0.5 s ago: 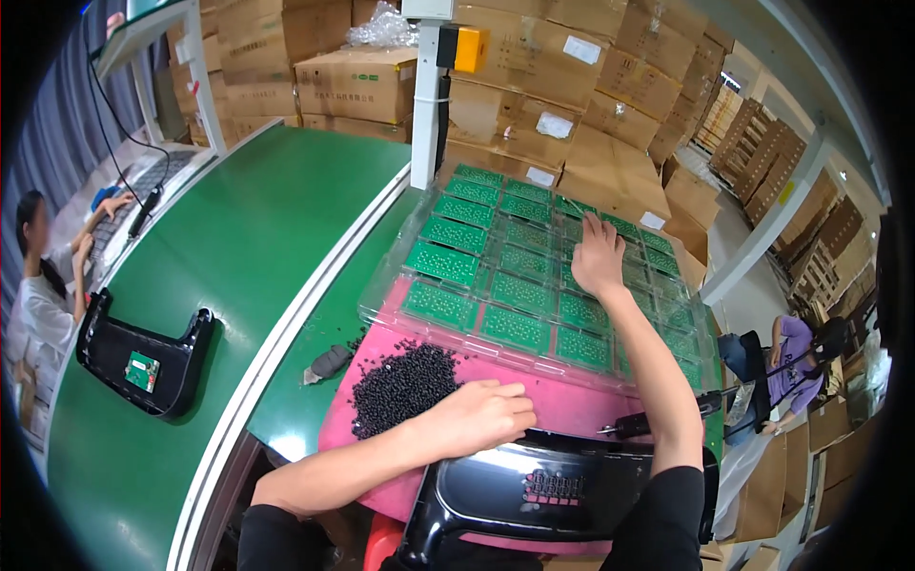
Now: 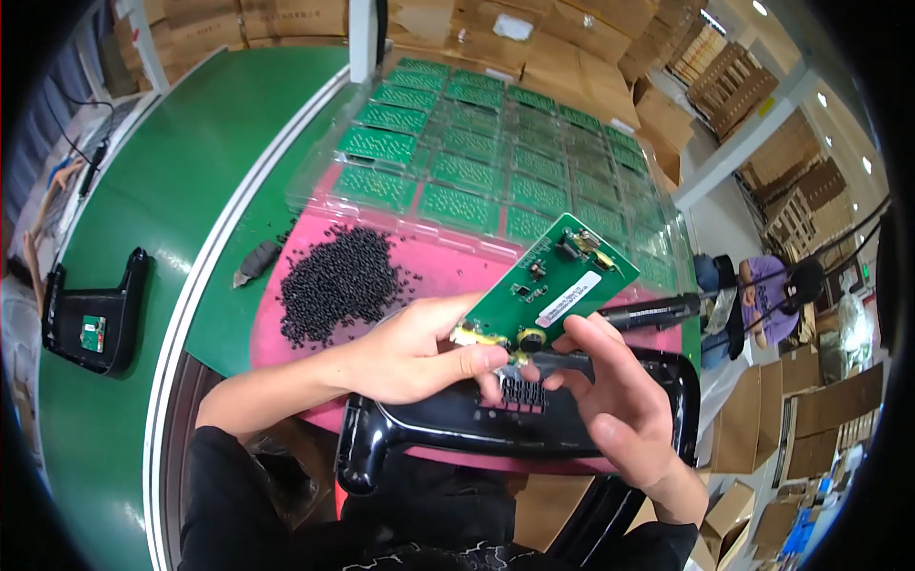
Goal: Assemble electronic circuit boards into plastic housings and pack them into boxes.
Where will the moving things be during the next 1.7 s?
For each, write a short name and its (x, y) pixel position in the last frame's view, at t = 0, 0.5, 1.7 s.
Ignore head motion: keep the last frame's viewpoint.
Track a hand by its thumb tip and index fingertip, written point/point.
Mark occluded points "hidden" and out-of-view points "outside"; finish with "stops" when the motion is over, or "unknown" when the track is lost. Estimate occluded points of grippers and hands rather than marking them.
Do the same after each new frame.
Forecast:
green circuit board: (546, 290) (513, 469) (506, 383)
left hand: (502, 365)/(538, 317) (453, 476)/(493, 458) (453, 403)/(480, 351)
right hand: (589, 436)/(572, 317) (567, 466)/(559, 451) (541, 416)/(556, 366)

